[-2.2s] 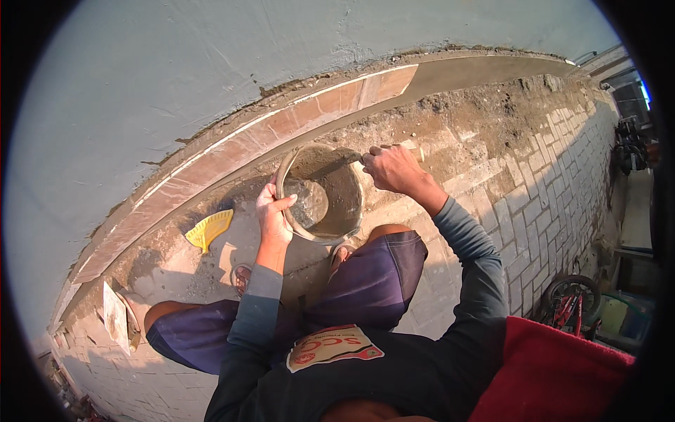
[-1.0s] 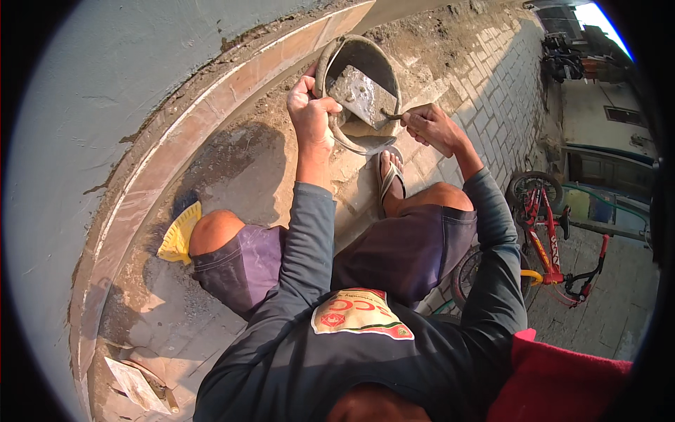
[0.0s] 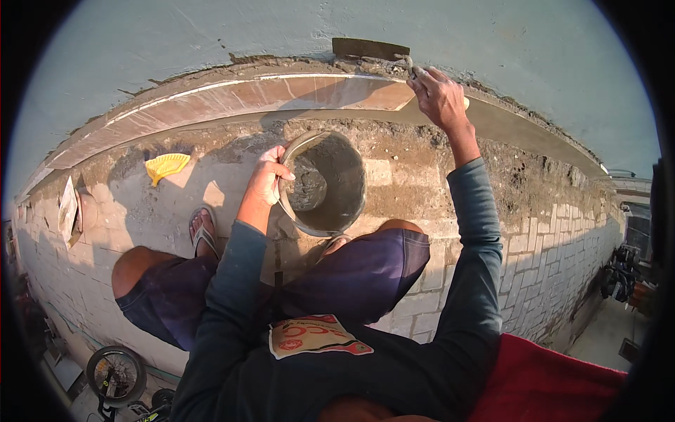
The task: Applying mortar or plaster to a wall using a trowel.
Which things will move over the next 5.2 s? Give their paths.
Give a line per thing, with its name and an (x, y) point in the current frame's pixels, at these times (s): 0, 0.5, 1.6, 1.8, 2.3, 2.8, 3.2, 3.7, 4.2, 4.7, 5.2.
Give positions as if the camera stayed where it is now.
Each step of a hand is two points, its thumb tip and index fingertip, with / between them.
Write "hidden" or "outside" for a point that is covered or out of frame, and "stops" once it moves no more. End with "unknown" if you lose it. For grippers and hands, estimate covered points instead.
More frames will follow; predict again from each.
mortar bucket: (322, 184) (314, 172) (289, 175) (289, 172) (297, 169) (299, 170) (310, 161) (312, 165) (306, 157) (301, 159) (300, 160)
square-bladed trowel: (376, 51) (371, 61) (378, 62) (407, 68) (432, 72) (439, 73) (335, 131) (318, 190) (327, 138) (363, 49) (359, 46)
left hand: (290, 171)/(289, 155) (288, 156)/(298, 126) (287, 159)/(301, 134) (285, 156)/(293, 140) (290, 156)/(285, 144) (287, 156)/(293, 136) (294, 151)/(296, 129) (294, 165)/(301, 124) (274, 149)/(265, 133) (276, 152)/(279, 119) (278, 154)/(283, 123)
right hand: (412, 78)/(417, 70) (405, 90)/(411, 80) (408, 92)/(416, 82) (434, 98)/(442, 89) (461, 98)/(468, 89) (464, 101)/(469, 94) (381, 140)/(383, 130) (344, 186)/(354, 195) (377, 154)/(386, 169) (398, 74)/(404, 63) (390, 78)/(395, 66)

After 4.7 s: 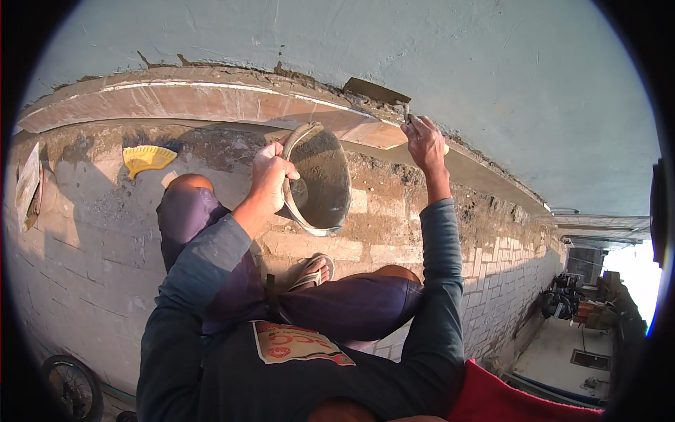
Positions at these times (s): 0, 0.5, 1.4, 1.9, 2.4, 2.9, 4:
mortar bucket: (314, 179) (311, 180) (310, 184) (299, 187) (296, 187) (296, 187) (288, 187)
square-bladed trowel: (381, 93) (377, 89) (285, 67) (269, 60) (271, 60) (272, 63) (255, 57)
right hand: (405, 122)/(410, 113) (397, 123)/(402, 114) (314, 94)/(321, 82) (298, 94)/(304, 82) (299, 92)/(307, 83) (301, 91)/(310, 81) (281, 87)/(289, 76)

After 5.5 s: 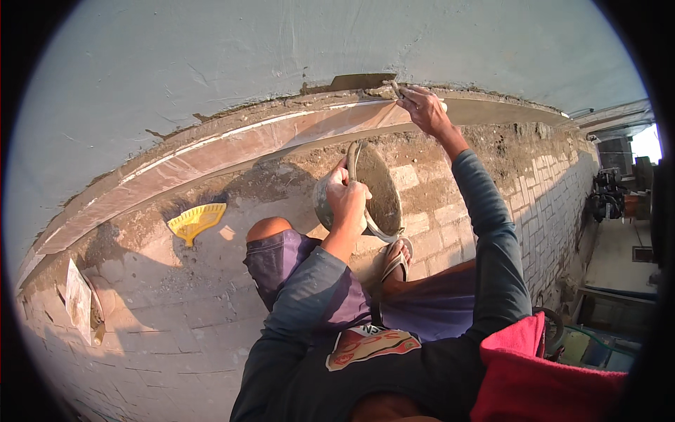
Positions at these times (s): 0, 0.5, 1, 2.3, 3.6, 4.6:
mortar bucket: (367, 192) (370, 191) (381, 193) (405, 185) (395, 186) (419, 167)
square-bladed trowel: (368, 81) (402, 80) (398, 85) (438, 84) (437, 88) (412, 170)
left hand: (361, 185)/(359, 167) (360, 183)/(357, 179) (377, 184)/(370, 180) (389, 184)/(382, 155) (376, 190)/(370, 161) (404, 165)/(394, 144)
right hand: (398, 98)/(400, 86) (426, 98)/(429, 90) (430, 106)/(432, 99) (462, 103)/(462, 96) (455, 114)/(457, 108) (437, 178)/(442, 187)

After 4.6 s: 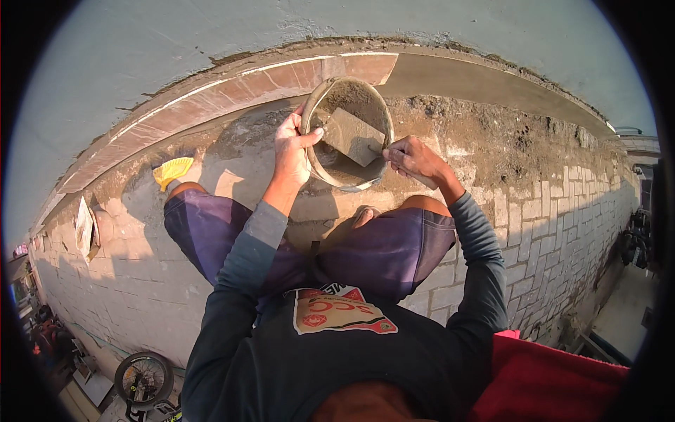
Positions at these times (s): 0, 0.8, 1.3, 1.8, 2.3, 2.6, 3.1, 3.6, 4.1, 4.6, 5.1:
mortar bucket: (347, 133) (332, 140) (335, 151) (333, 156) (332, 157) (332, 155) (332, 155) (334, 155) (332, 156) (339, 155) (339, 155)
square-bladed trowel: (354, 138) (381, 31) (382, 32) (397, 32) (407, 37) (419, 37) (413, 36) (417, 37) (410, 38) (322, 29) (278, 38)
left hand: (322, 129)/(316, 105) (302, 140)/(294, 123) (307, 150)/(301, 133) (303, 155)/(300, 133) (303, 157)/(301, 135) (302, 156)/(299, 134) (304, 156)/(300, 137) (305, 155)/(301, 133) (306, 154)/(301, 132) (312, 151)/(307, 130) (318, 151)/(310, 130)
right hand: (385, 150)/(396, 164) (414, 57)/(421, 47) (416, 56)/(421, 46) (425, 58)/(430, 48) (440, 59)/(444, 49) (448, 58)/(452, 48) (442, 62)/(446, 51) (445, 61)/(450, 49) (442, 60)/(447, 52) (357, 48)/(362, 36) (314, 51)/(320, 42)

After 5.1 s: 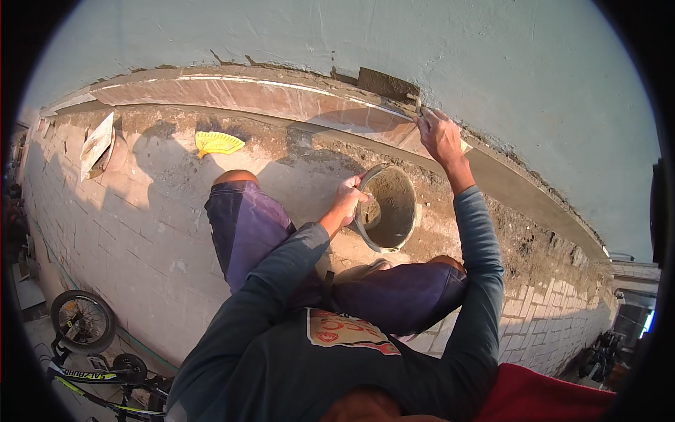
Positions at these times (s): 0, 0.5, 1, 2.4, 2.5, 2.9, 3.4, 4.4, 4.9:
mortar bucket: (385, 208) (387, 209) (386, 211) (380, 208) (380, 207) (381, 208) (381, 207) (310, 179) (304, 171)
square-bladed trowel: (392, 87) (337, 100) (428, 134) (458, 152) (455, 151) (466, 155) (483, 165) (340, 68) (290, 83)
left hand: (370, 197)/(369, 176) (375, 200)/(376, 185) (367, 200)/(369, 183) (360, 195)/(363, 177) (361, 196)/(364, 176) (361, 197)/(366, 174) (361, 197)/(364, 174) (303, 165)/(306, 137) (299, 160)/(298, 137)
right hand: (416, 115)/(422, 110) (365, 104)/(379, 105) (459, 140)/(464, 153) (483, 163)/(486, 179) (484, 164)/(485, 178) (492, 168)/(493, 181) (507, 178)/(506, 192) (368, 96)/(374, 84) (325, 91)/(335, 89)

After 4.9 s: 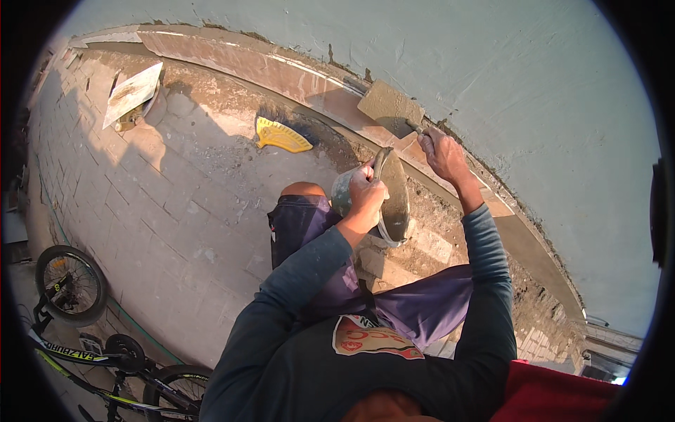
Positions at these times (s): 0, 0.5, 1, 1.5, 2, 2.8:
mortar bucket: (384, 198) (381, 205) (384, 201) (373, 199) (371, 198) (366, 195)
square-bladed trowel: (393, 110) (423, 133) (328, 84) (331, 80) (321, 39) (316, 41)
left hand: (383, 188)/(385, 164) (386, 194)/(382, 181) (387, 188)/(387, 166) (383, 183)/(379, 162) stops
right hand: (426, 133)/(432, 132) (451, 146)/(455, 157) (351, 92)/(363, 100) (360, 91)/(365, 88) (340, 76)/(348, 70) (333, 74)/(340, 74)

